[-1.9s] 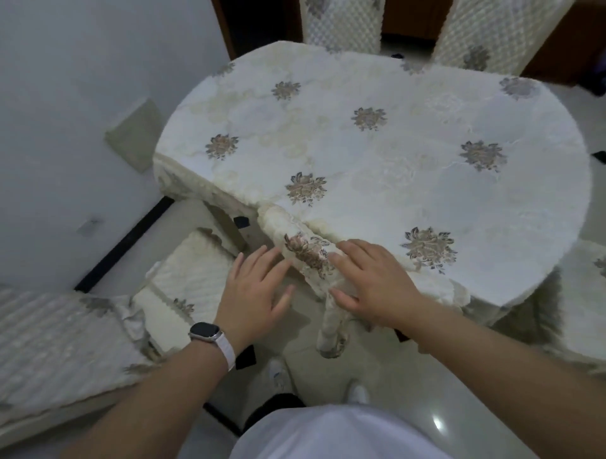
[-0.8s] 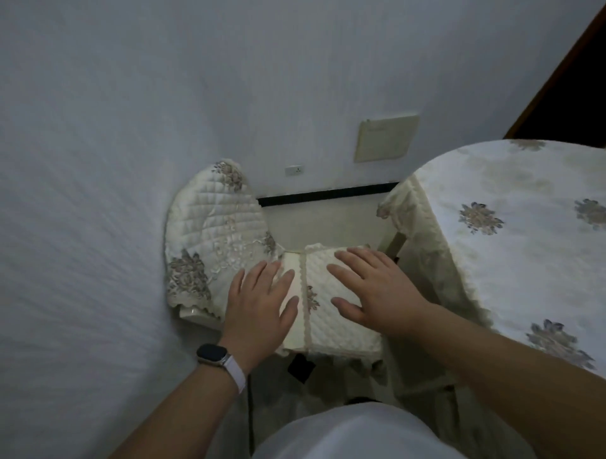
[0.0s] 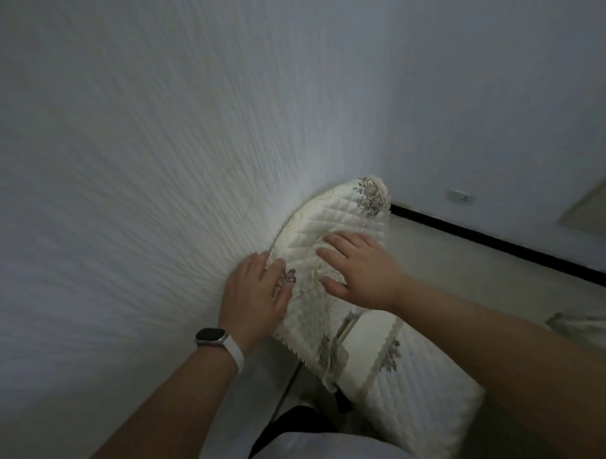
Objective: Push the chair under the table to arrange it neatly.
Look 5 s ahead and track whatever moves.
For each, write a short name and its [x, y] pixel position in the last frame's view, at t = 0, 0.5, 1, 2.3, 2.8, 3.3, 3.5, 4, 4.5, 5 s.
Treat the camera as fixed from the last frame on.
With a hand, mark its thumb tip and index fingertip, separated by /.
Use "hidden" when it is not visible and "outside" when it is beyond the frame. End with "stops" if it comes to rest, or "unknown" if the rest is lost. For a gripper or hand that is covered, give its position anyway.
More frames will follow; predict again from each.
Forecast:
dining chair with cream quilted cover: [317, 279] [329, 281] [340, 284] [364, 324] [368, 338] [360, 335] [356, 330] [356, 325] [390, 344] [437, 371]
left hand: [286, 284]/[277, 265] [295, 274]/[279, 252] [301, 262]/[290, 250] [336, 323]/[330, 304] [346, 350]/[338, 335] [327, 345]/[320, 326] [312, 335]/[306, 316] [317, 318]/[312, 302] [368, 350]/[362, 341] [453, 399]/[446, 381]
right hand: [323, 279]/[324, 254] [299, 240]/[298, 219] [301, 243]/[306, 223] [328, 292]/[333, 269] [335, 317]/[338, 291] [320, 324]/[321, 287] [304, 313]/[310, 280] [311, 297]/[321, 268] [356, 319]/[363, 291] [436, 352]/[439, 326]

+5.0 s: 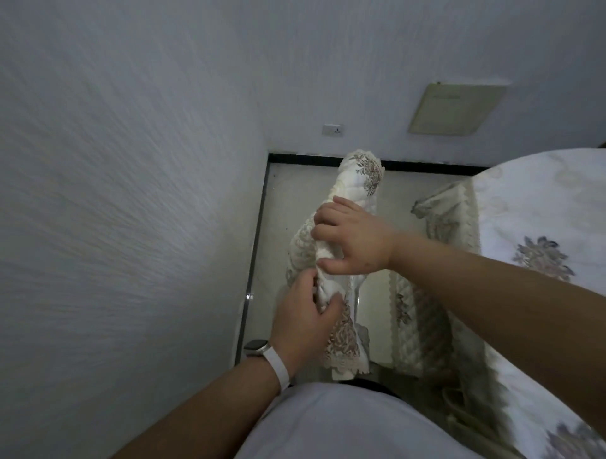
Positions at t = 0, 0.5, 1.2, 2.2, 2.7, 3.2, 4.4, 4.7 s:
dining chair with cream quilted cover: [343, 281] [341, 292] [335, 268] [397, 277] [432, 282] [449, 274] [436, 267] [436, 267]
left hand: [341, 294]/[332, 281] [322, 293]/[330, 282] [329, 250]/[346, 224] [403, 268]/[411, 247] [443, 278]/[450, 255] [463, 267]/[472, 247] [473, 380]/[501, 379] outside
right hand: [319, 261]/[319, 240] [322, 271]/[325, 244] [324, 289]/[349, 254] [401, 283]/[420, 286] [440, 288]/[463, 301] [464, 281]/[487, 295] [471, 444]/outside outside

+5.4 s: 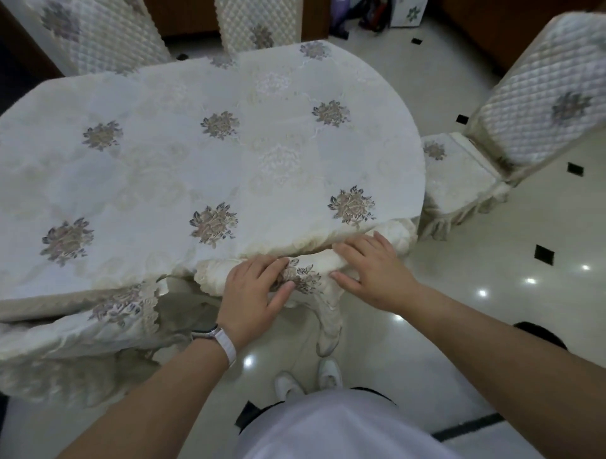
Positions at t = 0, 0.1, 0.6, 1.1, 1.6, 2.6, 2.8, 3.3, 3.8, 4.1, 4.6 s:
dining chair with cream quilted cover: [312, 274] [314, 274] [316, 273] [307, 279] [291, 283] [296, 273] [291, 276] [307, 260] [307, 260] [307, 260] hidden
left hand: [289, 281]/[284, 261] [290, 279]/[284, 261] [295, 277]/[280, 263] [296, 277]/[277, 268] [269, 284]/[252, 273] [265, 288]/[255, 266] [259, 292]/[248, 270] [174, 345]/[161, 322] outside outside outside
right hand: [334, 272]/[338, 249] [335, 270]/[339, 247] [336, 266]/[344, 247] [332, 264]/[345, 249] [308, 271]/[324, 255] [298, 279]/[305, 259] [291, 282]/[295, 262] [224, 305]/[225, 280] [8, 383]/[19, 347] outside outside

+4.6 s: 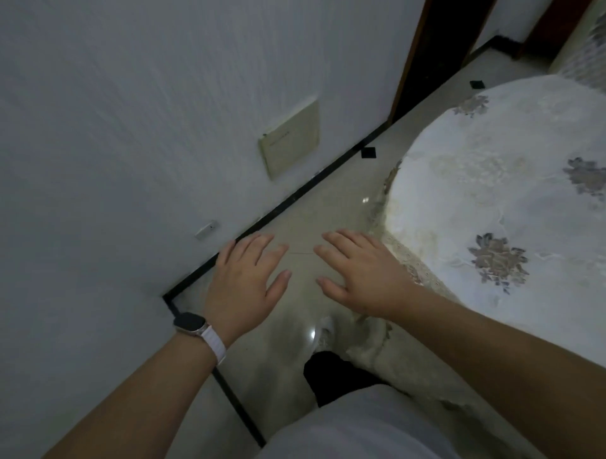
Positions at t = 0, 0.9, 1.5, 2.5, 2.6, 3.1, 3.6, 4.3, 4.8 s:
left hand: [284, 270]/[279, 248] [310, 112]/[314, 102] [320, 28]/[329, 22] outside outside outside outside outside outside
right hand: [321, 277]/[323, 250] [344, 125]/[354, 115] [343, 42]/[360, 37] outside outside outside outside outside outside

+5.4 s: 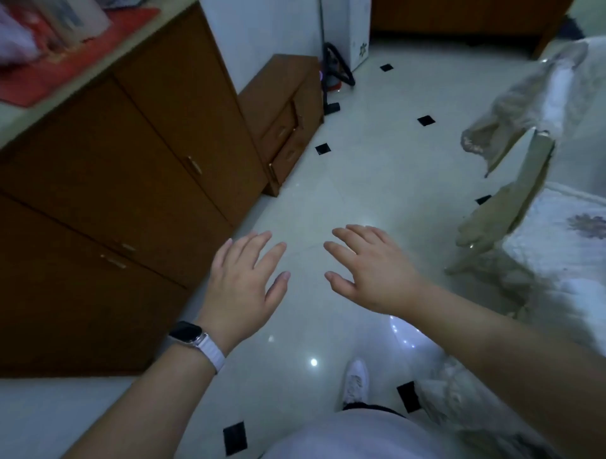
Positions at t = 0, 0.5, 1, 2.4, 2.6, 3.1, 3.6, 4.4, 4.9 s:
dining chair with cream quilted cover: [540, 407] [540, 407] [540, 407] [551, 407] [553, 411] [580, 404] outside outside outside
left hand: [282, 272]/[277, 247] [381, 219]/[387, 202] [437, 215]/[455, 201] outside outside outside outside outside outside
right hand: [332, 271]/[336, 247] [433, 238]/[447, 225] [474, 259]/[506, 257] outside outside outside outside outside outside

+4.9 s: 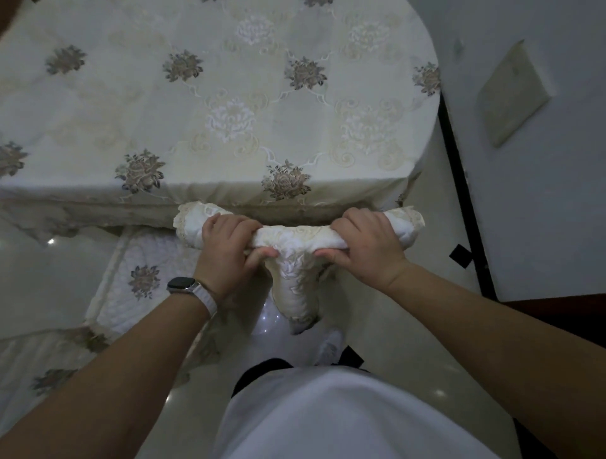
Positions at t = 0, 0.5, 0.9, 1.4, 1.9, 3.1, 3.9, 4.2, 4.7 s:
dining chair with cream quilted cover: [298, 244] [298, 215] [301, 213] [310, 221] [327, 218] stops
left hand: [275, 243]/[255, 229] [283, 216]/[264, 207] [284, 214]/[268, 206] [272, 230]/[263, 214] [185, 327]/[173, 299] outside outside outside outside
right hand: [319, 245]/[340, 230] [323, 221]/[342, 204] [325, 219]/[343, 203] [326, 222]/[334, 202] [252, 288]/[243, 262] outside outside outside outside

